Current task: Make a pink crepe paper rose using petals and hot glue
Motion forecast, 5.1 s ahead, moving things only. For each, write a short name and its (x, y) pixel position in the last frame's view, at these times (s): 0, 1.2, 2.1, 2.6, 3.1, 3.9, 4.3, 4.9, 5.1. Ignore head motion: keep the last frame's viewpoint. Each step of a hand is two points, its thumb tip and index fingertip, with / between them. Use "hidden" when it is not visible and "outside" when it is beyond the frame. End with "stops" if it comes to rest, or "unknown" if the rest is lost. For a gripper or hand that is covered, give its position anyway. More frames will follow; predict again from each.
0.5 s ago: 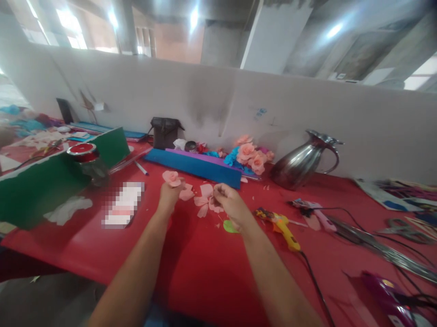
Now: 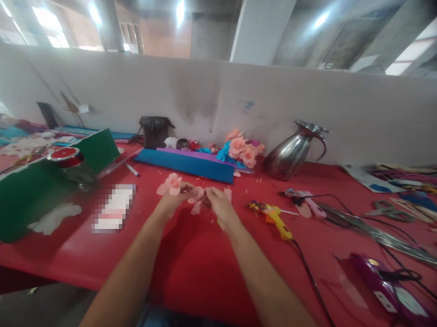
pink crepe paper rose: (173, 183) (210, 205) (215, 210) (216, 211) (216, 212) (215, 209) (210, 199) (202, 184) (206, 188)
yellow hot glue gun: (274, 215) hidden (254, 263) (247, 257) (249, 254) (267, 231) (263, 218) (277, 224) (277, 224)
pink crepe paper petal: (197, 193) (217, 236) (217, 237) (216, 235) (216, 236) (217, 236) (222, 217) (229, 189) (230, 190)
left hand: (197, 192)/(195, 191) (221, 231)/(218, 230) (218, 234)/(215, 235) (215, 232)/(214, 230) (213, 236)/(213, 231) (216, 233)/(214, 232) unknown

